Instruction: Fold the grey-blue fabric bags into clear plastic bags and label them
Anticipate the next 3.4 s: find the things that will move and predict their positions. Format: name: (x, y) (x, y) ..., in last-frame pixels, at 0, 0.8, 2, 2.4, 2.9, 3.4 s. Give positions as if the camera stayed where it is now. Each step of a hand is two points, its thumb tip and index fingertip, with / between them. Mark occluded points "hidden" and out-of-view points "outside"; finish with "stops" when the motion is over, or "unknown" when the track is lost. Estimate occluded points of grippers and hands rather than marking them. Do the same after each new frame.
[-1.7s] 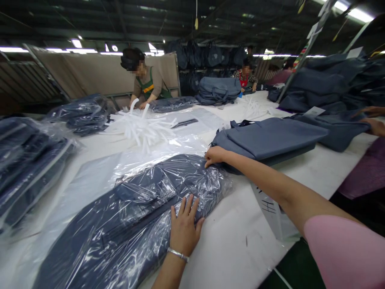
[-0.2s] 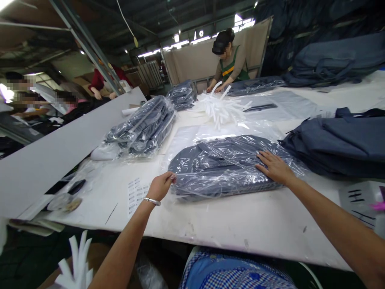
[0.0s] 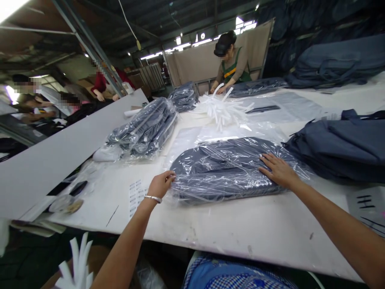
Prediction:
left hand: (175, 178)/(176, 178) (191, 200)/(193, 200) (186, 186)/(186, 190) (185, 187)/(184, 192) (185, 187)/(183, 191) (189, 183)/(184, 187)
right hand: (260, 169)/(259, 158) (236, 177)/(231, 162) (205, 190)/(210, 188) (214, 179)/(215, 180) (213, 179)/(213, 180) (217, 175)/(215, 174)

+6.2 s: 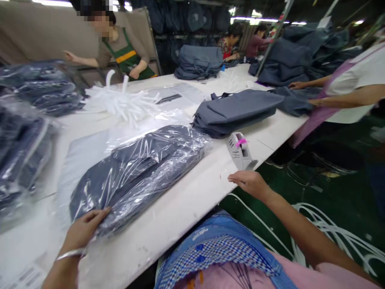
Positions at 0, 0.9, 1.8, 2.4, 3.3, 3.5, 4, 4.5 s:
grey-blue fabric bag in clear plastic: (141, 173) (141, 169) (145, 166) (148, 165) stops
left hand: (109, 208)/(107, 215) (108, 209)/(108, 219) (109, 208)/(109, 218) (112, 208)/(109, 217) (112, 207)/(109, 217) (112, 207)/(109, 217) (106, 208)/(105, 219) (138, 201)/(138, 192)
right hand: (231, 182)/(228, 181) (128, 198)/(133, 194) (129, 198)/(130, 190) (113, 190)/(115, 187) (125, 206)/(122, 190) (128, 205)/(122, 194) (157, 201)/(157, 205) (167, 188)/(165, 190)

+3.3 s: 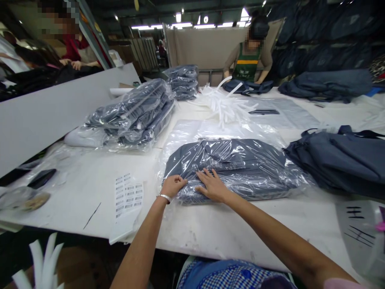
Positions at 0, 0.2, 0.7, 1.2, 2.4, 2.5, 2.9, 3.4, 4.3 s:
grey-blue fabric bag in clear plastic: (232, 169) (232, 169) (233, 170) (232, 169) (220, 148) (211, 158) (237, 187) (247, 191) (243, 188)
left hand: (188, 181)/(182, 186) (188, 181)/(182, 185) (187, 179)/(182, 186) (209, 192)/(210, 184) (196, 128)/(192, 130) (183, 143)/(183, 147) (212, 197)/(215, 192) (211, 192)/(211, 181) (118, 215)/(117, 210)
right hand: (197, 187)/(197, 172) (200, 189)/(198, 176) (225, 206)/(218, 207) (236, 200)/(231, 199) (265, 143)/(267, 133) (262, 151)/(248, 147) (241, 142)/(240, 142) (237, 179)/(234, 166) (153, 216)/(152, 205)

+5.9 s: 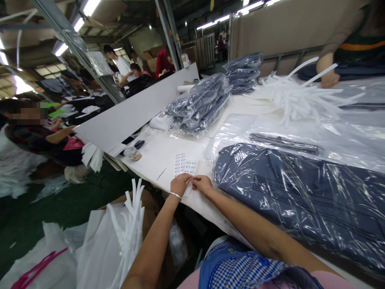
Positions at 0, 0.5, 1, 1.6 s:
right hand: (192, 181)/(190, 179) (193, 182)/(192, 180) (192, 171)/(193, 177) (191, 174)/(192, 175)

